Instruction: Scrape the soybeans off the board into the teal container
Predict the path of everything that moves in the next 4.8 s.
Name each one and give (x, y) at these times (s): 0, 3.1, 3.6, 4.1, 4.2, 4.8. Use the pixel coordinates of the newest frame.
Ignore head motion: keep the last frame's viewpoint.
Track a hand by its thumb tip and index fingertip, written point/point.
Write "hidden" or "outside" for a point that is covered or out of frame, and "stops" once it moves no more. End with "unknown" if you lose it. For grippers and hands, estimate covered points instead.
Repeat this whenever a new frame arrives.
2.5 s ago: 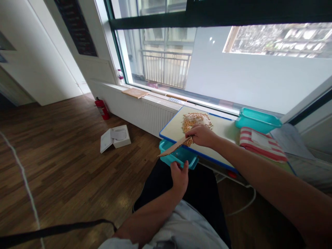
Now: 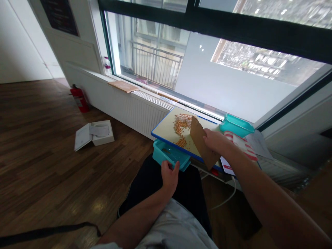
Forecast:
brown cardboard piece: (202, 142) hidden hidden hidden (182, 125) (161, 104)
teal plastic container: (171, 155) (152, 143) (150, 137) (149, 135) (149, 134) (153, 137)
left hand: (177, 162)/(172, 168) (160, 147)/(156, 151) (155, 142)/(152, 145) (151, 140)/(147, 142) (150, 140)/(146, 142) (145, 138)/(146, 142)

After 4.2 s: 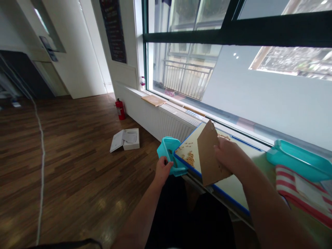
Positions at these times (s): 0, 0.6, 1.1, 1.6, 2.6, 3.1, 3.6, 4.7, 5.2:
brown cardboard piece: (212, 155) (187, 125) (184, 137) (183, 145) (185, 156) (183, 159) (182, 159) (190, 151) (213, 150)
teal plastic container: (172, 156) (175, 159) (176, 162) (178, 165) (179, 166) (181, 171) (183, 173) stops
pile of soybeans: (208, 150) (208, 150) (208, 150) (208, 152) (214, 143) (219, 142) (218, 143) (211, 144) (211, 144)
left hand: (171, 162)/(167, 164) (167, 159)/(167, 163) (167, 160)/(167, 166) (169, 165)/(169, 170) (171, 169)/(173, 171) (176, 175)/(177, 176) (179, 178)/(180, 181) (180, 179)/(182, 182) (181, 181)/(182, 185)
right hand: (215, 147)/(213, 146) (199, 128)/(192, 123) (196, 136)/(190, 134) (197, 144)/(191, 144) (203, 151)/(194, 153) (204, 155)/(194, 157) (203, 157)/(194, 159) (209, 153)/(199, 152) (223, 150)/(219, 146)

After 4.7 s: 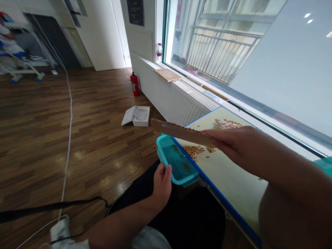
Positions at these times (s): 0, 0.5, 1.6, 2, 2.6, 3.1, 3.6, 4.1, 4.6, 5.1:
brown cardboard piece: (186, 133) (223, 139) (201, 143) (194, 144) (190, 150) (181, 122) (172, 138) (176, 142) (193, 110) (185, 122)
teal plastic container: (177, 160) (177, 160) (174, 160) (174, 160) (171, 156) (168, 148) (170, 153) (173, 161) (172, 155) (174, 158)
pile of soybeans: (220, 129) (220, 129) (217, 131) (213, 132) (211, 133) (217, 128) (213, 133) (220, 134) (218, 136) (218, 136)
left hand: (170, 165)/(172, 169) (171, 167)/(172, 172) (171, 169)/(170, 178) (170, 169)/(167, 179) (168, 164)/(165, 173) (164, 152)/(159, 160) (164, 155)/(159, 164) (170, 165)/(165, 174) (169, 161)/(164, 170) (171, 166)/(167, 175)
right hand: (213, 142)/(199, 137) (240, 142)/(234, 136) (214, 151)/(212, 146) (204, 153)/(204, 152) (200, 154)/(201, 153) (197, 130)/(191, 123) (195, 149)/(186, 140) (208, 153)/(198, 143) (208, 112)/(204, 109) (204, 127)/(198, 123)

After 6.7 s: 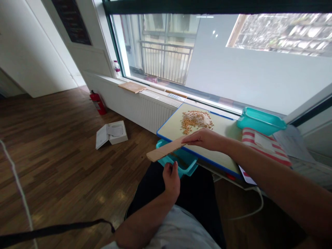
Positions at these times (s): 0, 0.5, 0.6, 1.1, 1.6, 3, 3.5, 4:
brown cardboard piece: (169, 148) (171, 154) (172, 153) (204, 113) (210, 117) (227, 123) (226, 126) (224, 130)
right hand: (188, 144)/(181, 143) (194, 149)/(186, 148) (196, 148)/(186, 147) (225, 118)/(218, 111) (225, 120)/(223, 115) (233, 116)/(234, 117) unknown

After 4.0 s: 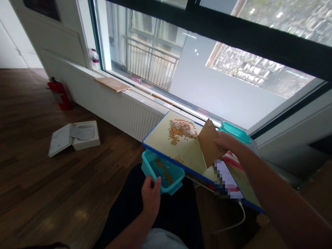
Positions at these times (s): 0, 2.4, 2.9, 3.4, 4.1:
brown cardboard piece: (211, 143) hidden (176, 147) (173, 131) (170, 114)
teal plastic container: (163, 172) (160, 172) (154, 169) (145, 161) (149, 159)
pile of soybeans: (181, 130) hidden (174, 134) stops
left hand: (159, 178)/(156, 186) (161, 177)/(157, 187) (157, 169)/(154, 180) (146, 163)/(141, 174) (145, 160)/(141, 169)

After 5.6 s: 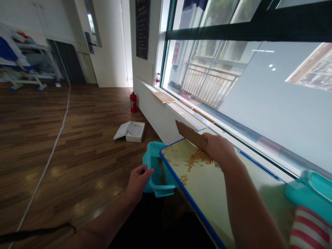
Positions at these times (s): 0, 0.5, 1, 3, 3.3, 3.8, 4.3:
brown cardboard piece: (193, 137) (190, 138) (186, 142) (180, 155) (180, 156) (181, 162) (182, 168)
teal plastic container: (159, 170) (158, 169) (159, 169) (160, 177) (161, 177) (166, 187) (168, 192)
pile of soybeans: (201, 158) (201, 158) (201, 158) (194, 160) (195, 162) (197, 164) (200, 165)
left hand: (154, 170)/(150, 174) (152, 168)/(147, 174) (153, 170)/(146, 176) (155, 178)/(147, 187) (155, 179)/(148, 187) (164, 191)/(155, 202) (168, 199)/(158, 211)
right hand: (207, 143)/(202, 140) (205, 146)/(199, 140) (202, 148)/(196, 144) (206, 161)/(194, 157) (206, 164)/(195, 160) (210, 169)/(198, 165) (218, 173)/(204, 172)

